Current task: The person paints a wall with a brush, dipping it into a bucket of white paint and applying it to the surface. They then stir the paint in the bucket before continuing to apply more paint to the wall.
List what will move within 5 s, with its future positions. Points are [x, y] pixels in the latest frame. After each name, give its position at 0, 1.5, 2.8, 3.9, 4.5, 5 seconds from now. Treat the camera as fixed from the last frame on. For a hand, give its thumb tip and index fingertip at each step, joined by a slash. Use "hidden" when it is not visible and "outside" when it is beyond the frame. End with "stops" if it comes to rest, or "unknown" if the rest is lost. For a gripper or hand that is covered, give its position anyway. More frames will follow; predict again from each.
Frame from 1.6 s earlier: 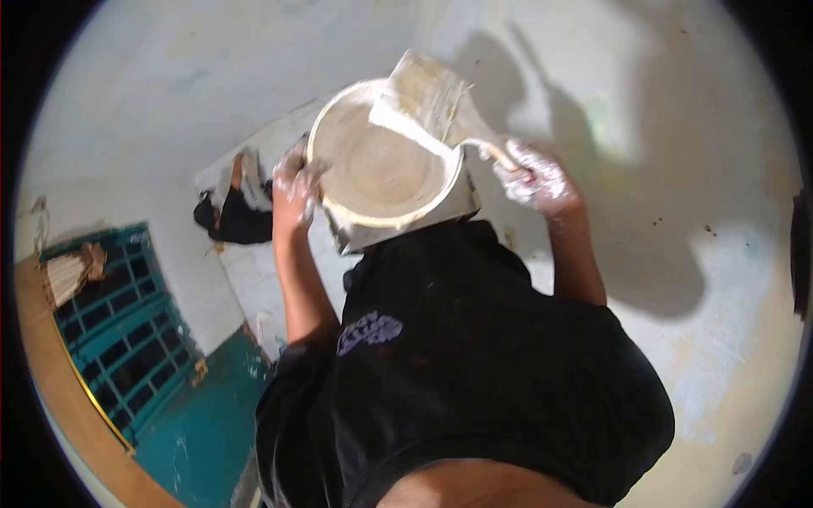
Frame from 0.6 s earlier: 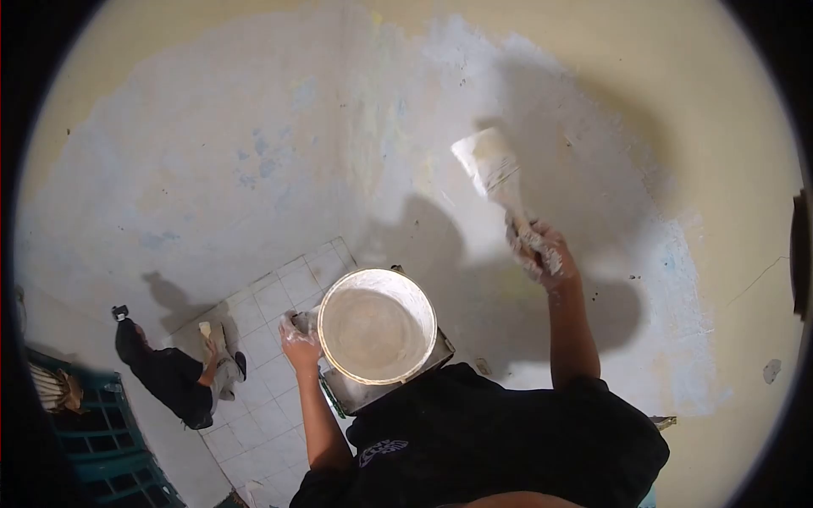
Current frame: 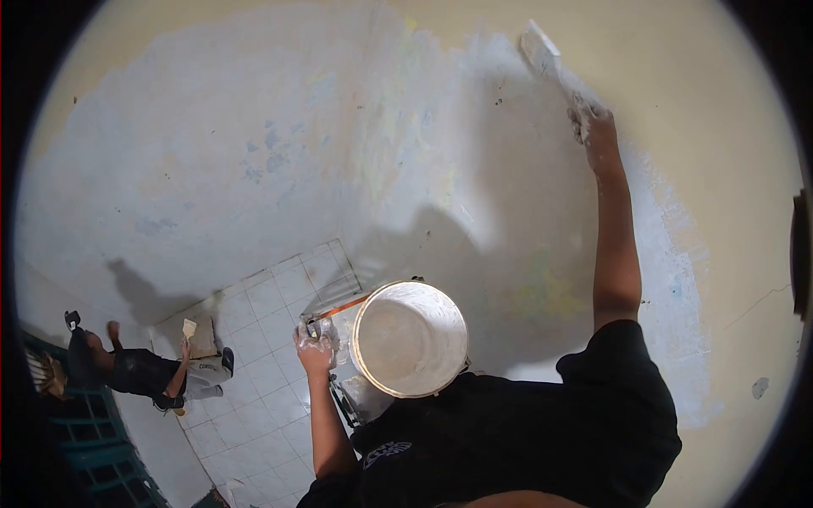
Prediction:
wide paint brush: [551, 63] [572, 68] [604, 105] [597, 83] [664, 170] [621, 109]
left hand: [324, 329]/[308, 318] [323, 332]/[310, 317] [322, 323]/[311, 317] [327, 316]/[320, 312] [325, 314]/[319, 312] [333, 312]/[324, 314]
right hand: [574, 103]/[568, 109] [600, 89]/[602, 83] [629, 134]/[630, 113] [623, 115]/[620, 91] [680, 224]/[688, 199] [642, 153]/[649, 136]

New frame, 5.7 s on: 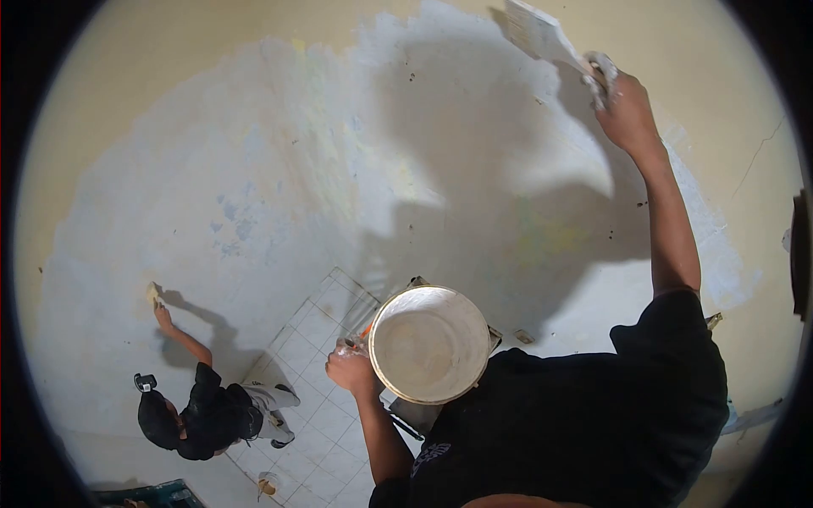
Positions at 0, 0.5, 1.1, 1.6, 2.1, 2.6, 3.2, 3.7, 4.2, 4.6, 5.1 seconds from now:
wide paint brush: [551, 42] [528, 53] [538, 34] [600, 41] [618, 35] [584, 11] [608, 30] [681, 67] [639, 101] [634, 86] [661, 88]
right hand: [598, 86]/[590, 61] [574, 75]/[568, 71] [589, 67]/[582, 63] [650, 87]/[653, 76] [664, 82]/[665, 74] [624, 55]/[630, 52] [652, 80]/[656, 67] [714, 123]/[712, 102] [677, 150]/[677, 146] [683, 120]/[695, 115] [701, 131]/[704, 131]

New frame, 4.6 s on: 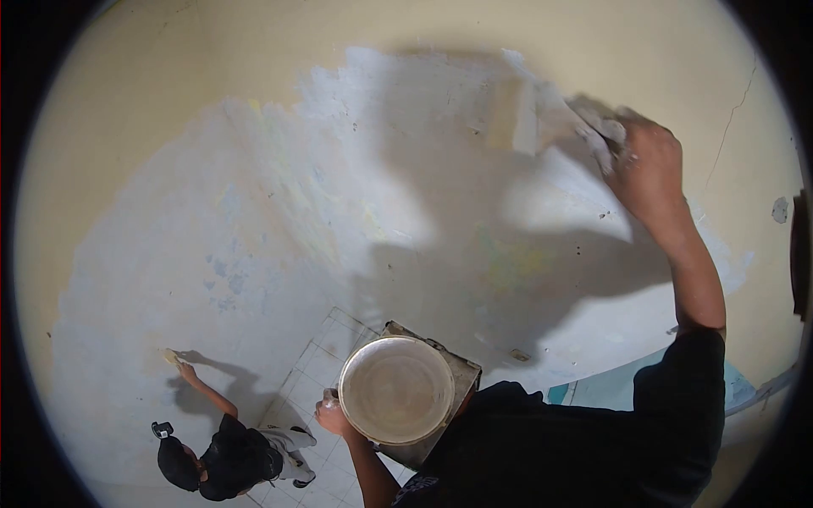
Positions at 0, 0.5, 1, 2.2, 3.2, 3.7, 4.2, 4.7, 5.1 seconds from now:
wide paint brush: [539, 117] [581, 102] [516, 85] [640, 138] [595, 151] [539, 133] [566, 171] [601, 150] [533, 134]
right hand: [600, 137]/[615, 127] [632, 137]/[637, 134] [565, 118]/[562, 102] [675, 189]/[679, 169] [646, 199]/[646, 181] [593, 180]/[593, 169] [608, 232]/[610, 211] [612, 205]/[610, 187] [564, 180]/[550, 179]

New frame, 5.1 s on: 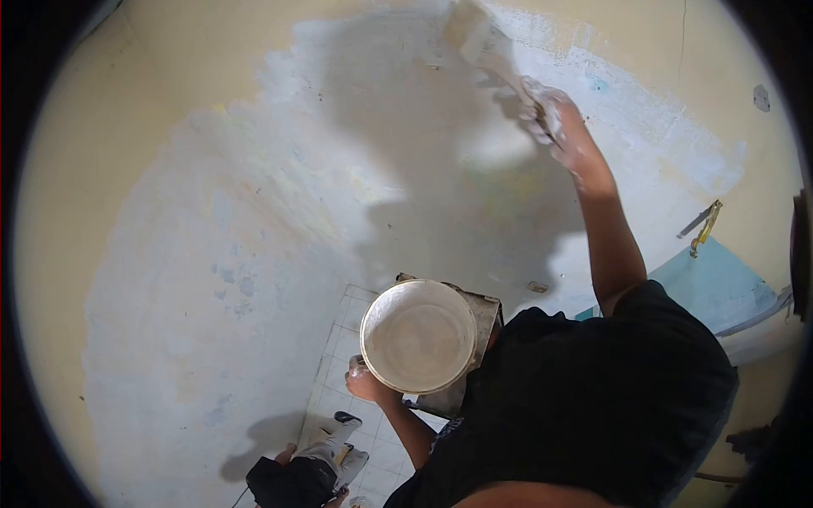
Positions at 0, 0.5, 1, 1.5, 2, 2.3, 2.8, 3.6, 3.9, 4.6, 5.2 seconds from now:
wide paint brush: [489, 51] [576, 61] [523, 44] [476, 50] [556, 56] [506, 83] [409, 325] [412, 350] [410, 365] [412, 355] [409, 357]
left hand: [372, 353]/[368, 360] [375, 353]/[367, 358] [375, 354]/[367, 360] [372, 353]/[364, 359] [368, 354]/[362, 359] [363, 355]/[359, 363] [369, 382]/[351, 388] [410, 396]/[382, 401] [400, 399]/[384, 402] stops
right hand: [531, 86]/[518, 90] [592, 108]/[573, 108] [547, 89]/[530, 90] [506, 94]/[508, 81] [581, 101]/[590, 87] [546, 131]/[544, 109] [445, 292]/[429, 293] [415, 330]/[409, 329] [422, 358]/[415, 357] [424, 344]/[417, 345] [417, 349]/[409, 347]

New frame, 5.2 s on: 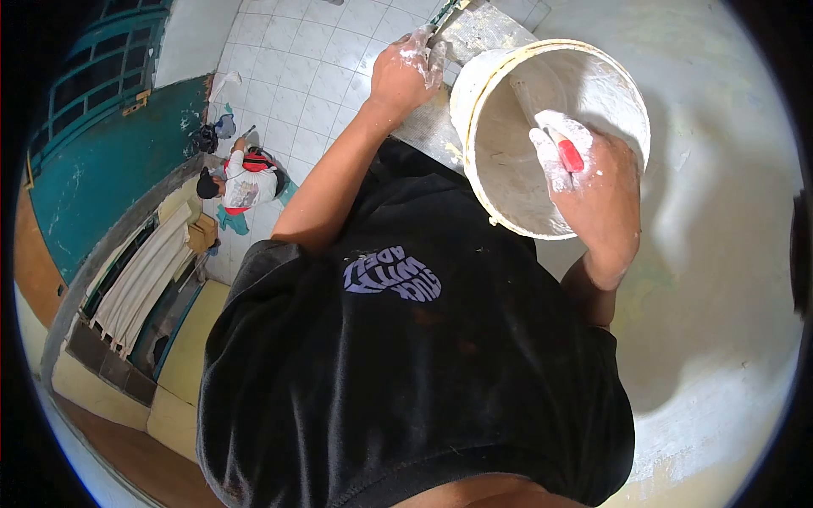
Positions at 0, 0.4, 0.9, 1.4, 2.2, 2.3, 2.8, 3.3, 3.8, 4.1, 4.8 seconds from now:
wide paint brush: [533, 117] [559, 110] [538, 109] [530, 109] [519, 130] [540, 124] [523, 151] [526, 120] [537, 123] [524, 110] [535, 118]
left hand: [436, 56]/[433, 33] [456, 41]/[448, 40] [489, 54]/[479, 53] [514, 76]/[491, 67] [511, 78]/[494, 69] [515, 80]/[498, 71] [495, 86]/[481, 76] [509, 93]/[492, 73] [496, 71]/[481, 55] [517, 77]/[494, 62] [523, 86]/[497, 68]
right hand: [546, 140]/[551, 124] [573, 145]/[576, 129] [545, 154]/[536, 140] [530, 153]/[524, 140] [535, 173]/[536, 163] [541, 166]/[543, 155] [549, 199]/[542, 183] [517, 159]/[514, 138] [539, 173]/[522, 141] [499, 159]/[504, 133] [540, 143]/[549, 140]

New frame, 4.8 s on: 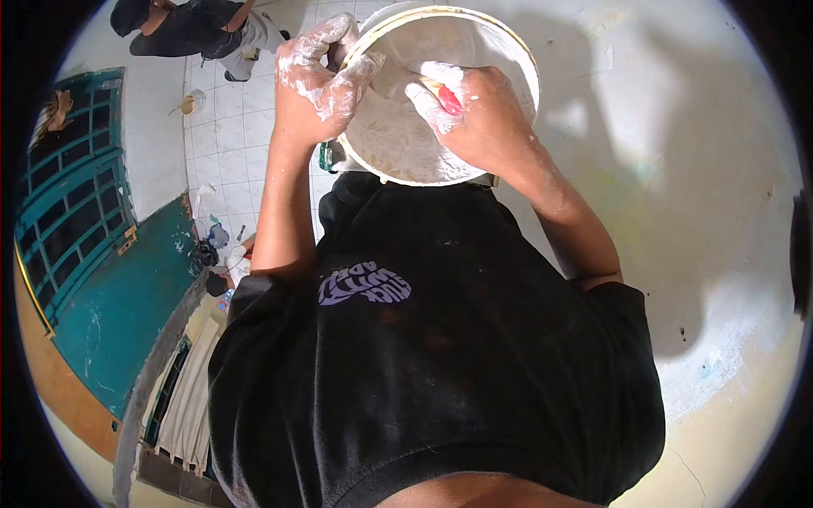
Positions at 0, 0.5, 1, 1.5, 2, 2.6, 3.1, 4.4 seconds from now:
wide paint brush: [406, 79] [403, 97] [411, 122] [427, 118] [435, 114] [434, 108] [447, 100] [452, 56]
white paint bucket: [436, 94] [445, 97] [441, 110] [455, 108] [460, 106] [468, 102] [470, 89] [478, 88]
left hand: [371, 60]/[348, 61] [380, 64]/[363, 57] [386, 83]/[371, 53] [396, 83]/[385, 42] [396, 82]/[376, 76] [408, 77]/[382, 74] [404, 61]/[388, 49] [425, 38]/[399, 43]
right hand: [421, 94]/[431, 89] [432, 117]/[437, 110] [421, 131]/[428, 120] [452, 131]/[453, 116] [467, 137]/[467, 125] [481, 124]/[484, 112] [499, 108]/[499, 111] [484, 77]/[480, 74]

